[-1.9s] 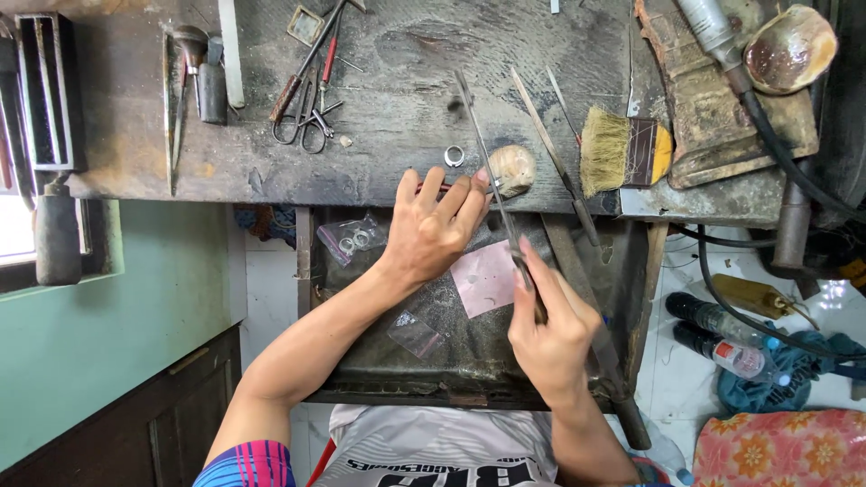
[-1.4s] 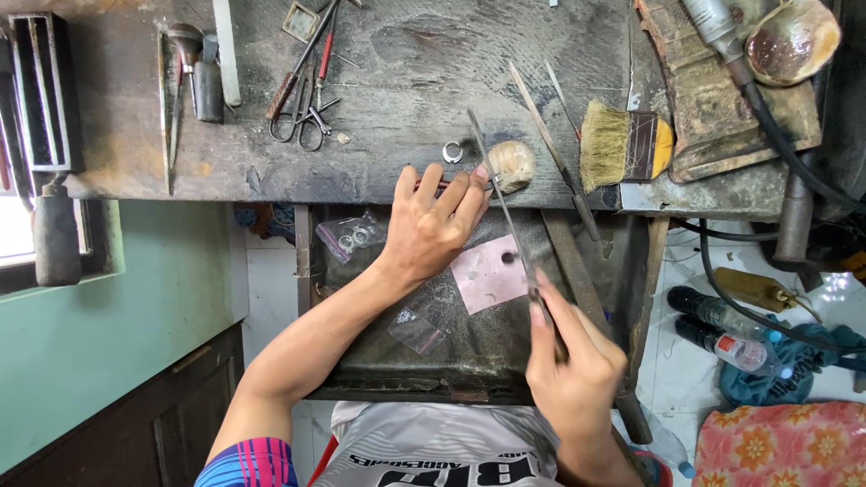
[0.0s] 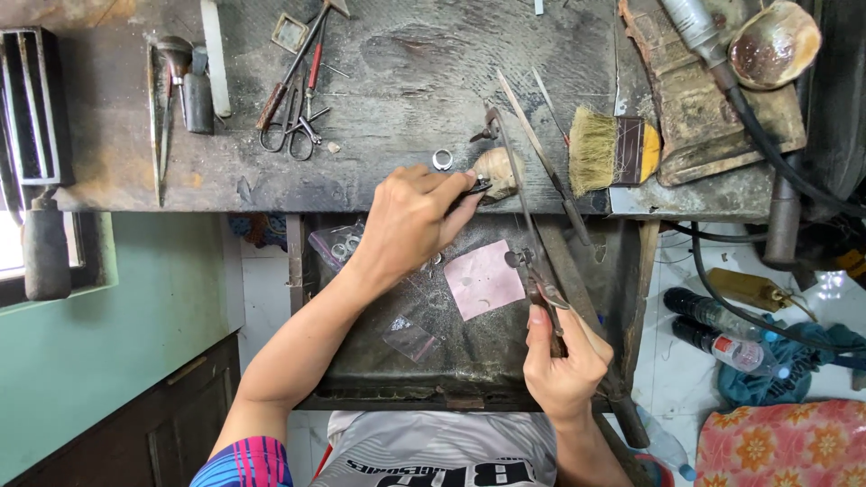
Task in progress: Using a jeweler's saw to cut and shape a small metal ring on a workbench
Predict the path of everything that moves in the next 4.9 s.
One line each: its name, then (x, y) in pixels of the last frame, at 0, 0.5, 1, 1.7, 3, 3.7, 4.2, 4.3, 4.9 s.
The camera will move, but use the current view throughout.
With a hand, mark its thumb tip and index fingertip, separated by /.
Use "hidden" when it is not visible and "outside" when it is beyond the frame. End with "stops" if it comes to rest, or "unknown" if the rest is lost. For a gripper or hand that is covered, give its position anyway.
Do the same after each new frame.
jeweler's saw: (526, 227) (495, 227) (496, 222) (500, 237) (490, 218) (494, 227) (500, 228) (487, 198) (489, 207)
right hand: (540, 309)/(541, 289) (515, 294)/(520, 272) (514, 291)/(518, 269) (524, 310)/(522, 289) (507, 289)/(511, 263) (510, 289)/(507, 277) (516, 292)/(513, 274) (509, 264)/(507, 238) (509, 272)/(507, 243)

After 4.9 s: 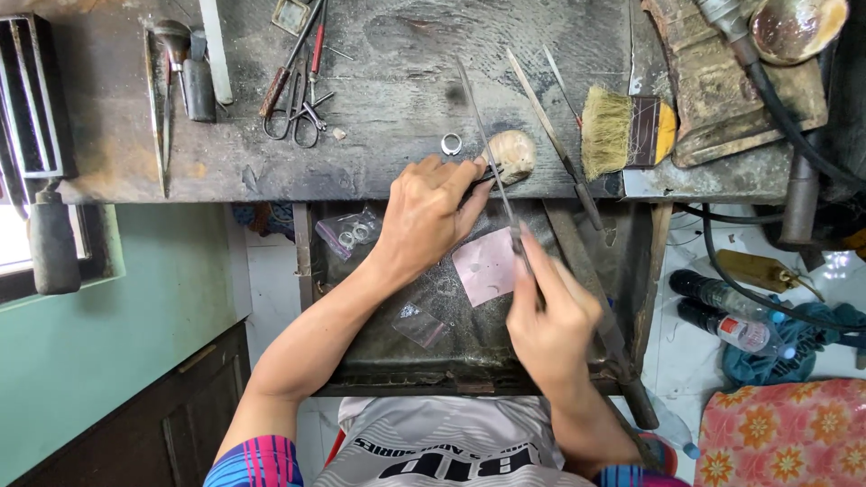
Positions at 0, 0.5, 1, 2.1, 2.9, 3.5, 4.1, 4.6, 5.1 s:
jeweler's saw: (502, 193) (515, 230) (501, 189) (503, 204) (511, 217) (515, 230) (512, 223) (497, 185) (511, 226)
right hand: (523, 260)/(521, 230) (536, 304)/(537, 278) (525, 252)/(519, 230) (529, 268)/(525, 241) (536, 280)/(533, 254) (539, 305)/(540, 273) (538, 292)/(533, 260) (523, 252)/(520, 221) (541, 288)/(537, 260)

